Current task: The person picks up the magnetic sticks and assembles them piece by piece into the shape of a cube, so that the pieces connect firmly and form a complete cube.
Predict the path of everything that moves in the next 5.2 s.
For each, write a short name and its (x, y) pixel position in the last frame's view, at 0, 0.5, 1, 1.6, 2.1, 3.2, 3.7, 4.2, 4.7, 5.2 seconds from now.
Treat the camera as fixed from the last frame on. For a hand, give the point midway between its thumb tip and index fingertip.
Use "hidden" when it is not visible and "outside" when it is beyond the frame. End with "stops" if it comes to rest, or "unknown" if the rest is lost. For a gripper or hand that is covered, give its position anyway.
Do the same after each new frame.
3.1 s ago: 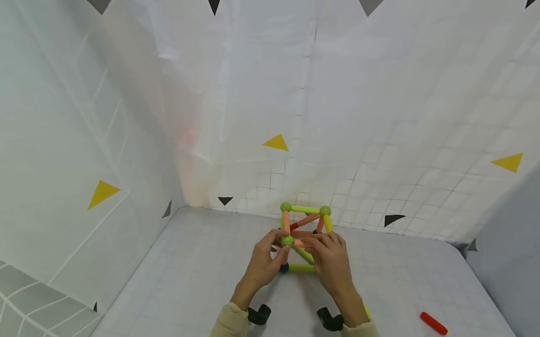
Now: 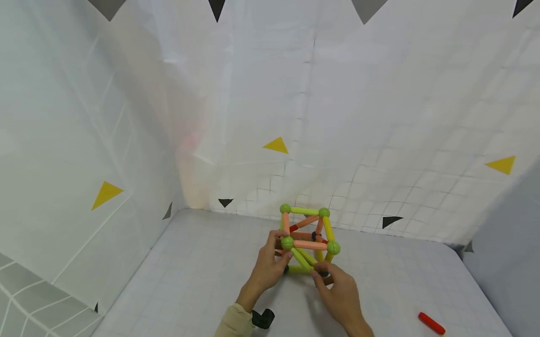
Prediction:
short red magnetic stick: (431, 323) (431, 323) (419, 309) (339, 281) (319, 271) (320, 276) stops
right hand: (321, 269) (422, 307) (418, 313) (340, 281) (321, 272) (319, 274) (316, 271) (316, 277) (323, 272) (321, 274)

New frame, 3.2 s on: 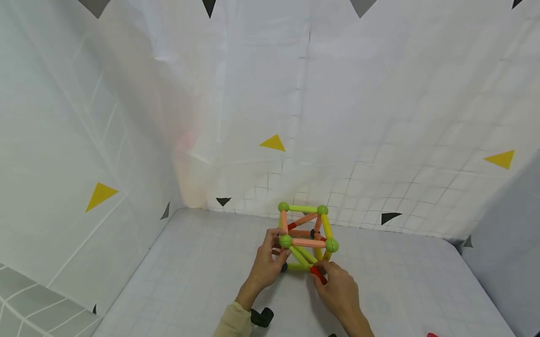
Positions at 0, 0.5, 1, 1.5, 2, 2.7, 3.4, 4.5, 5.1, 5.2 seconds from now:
short red magnetic stick: (318, 274) (315, 270) (314, 272) (319, 272) (316, 273) (313, 271) (311, 265) stops
salmon pink magnetic stick: (349, 311) (349, 311) (349, 311) (349, 311) (349, 311) (349, 311) (349, 311) hidden (343, 302) (343, 297)
right hand: (318, 272) (315, 269) (315, 275) (322, 270) (320, 272) (311, 265) (311, 260) (325, 274) (342, 299) (342, 295)

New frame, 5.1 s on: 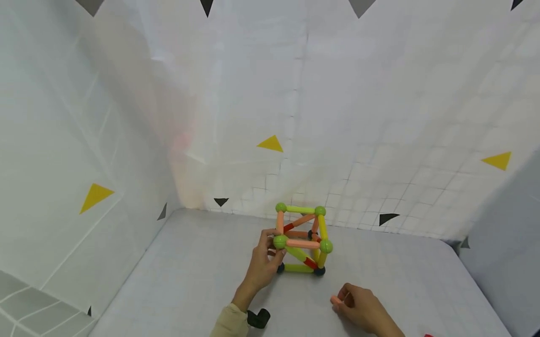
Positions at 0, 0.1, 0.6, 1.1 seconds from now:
salmon pink magnetic stick: (340, 303) (340, 298) (347, 269) hidden
right hand: (340, 300) (340, 296) (359, 259) unknown

